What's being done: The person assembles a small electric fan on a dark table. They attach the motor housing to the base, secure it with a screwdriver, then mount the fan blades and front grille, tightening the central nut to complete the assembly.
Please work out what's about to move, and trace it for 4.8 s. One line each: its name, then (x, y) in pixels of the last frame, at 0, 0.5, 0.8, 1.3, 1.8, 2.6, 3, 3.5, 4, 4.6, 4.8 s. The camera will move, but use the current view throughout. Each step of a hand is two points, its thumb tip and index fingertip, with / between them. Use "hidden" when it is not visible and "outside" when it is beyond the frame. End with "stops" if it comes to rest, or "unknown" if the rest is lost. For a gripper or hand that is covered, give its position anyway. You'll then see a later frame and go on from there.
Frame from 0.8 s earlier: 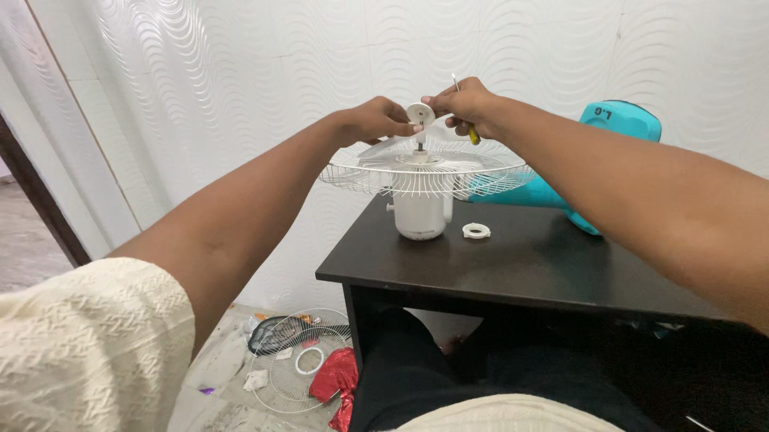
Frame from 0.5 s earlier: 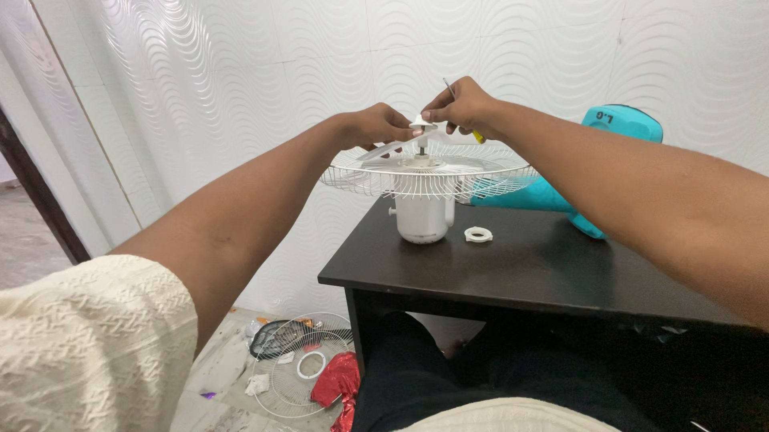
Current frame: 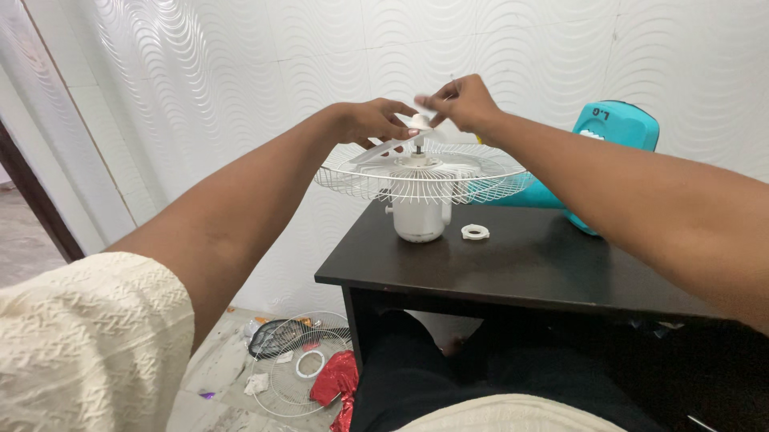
yellow-handled screwdriver: (472, 126) (468, 128) (474, 131) (469, 129) (469, 130) (470, 131) (469, 130) (456, 110) (448, 108) (430, 100) (447, 107)
left hand: (417, 134)/(409, 116) (416, 132)/(409, 120) (415, 134)/(400, 121) (416, 132)/(405, 122) (414, 132)/(405, 120) (417, 133)/(400, 132) (416, 135)/(407, 125) (413, 137)/(402, 107) stops
right hand: (419, 101)/(433, 110) (422, 123)/(433, 125) (441, 109)/(435, 113) (424, 126)/(437, 124) (425, 120)/(436, 124) (422, 121)/(442, 130) (422, 108)/(446, 116) (422, 124)/(414, 118) (418, 126)/(422, 123) (412, 125)/(426, 116) (418, 128)/(424, 125)

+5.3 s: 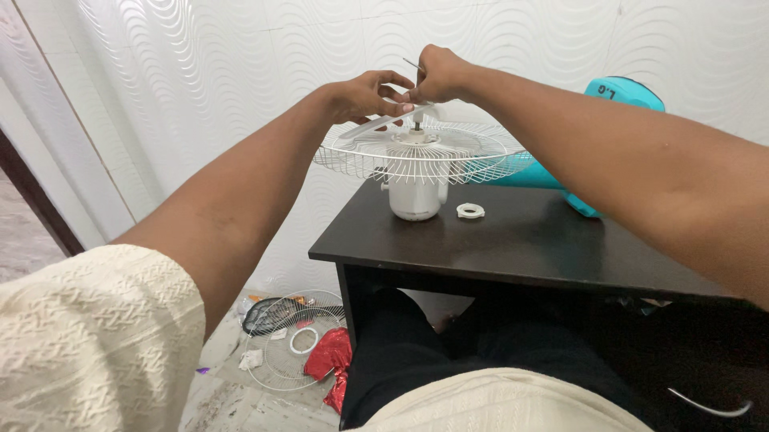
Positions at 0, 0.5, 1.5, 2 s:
yellow-handled screwdriver: (428, 73) (453, 88) (497, 88) hidden
translucent fan blades: (416, 116) (416, 118) (414, 120) (431, 124)
left hand: (411, 113)/(405, 87) (413, 114)/(406, 89) (395, 113)/(397, 93) (441, 106)/(425, 92)
right hand: (408, 100)/(426, 92) (415, 103)/(423, 102) (456, 97)/(462, 100) (624, 183)/(595, 207)

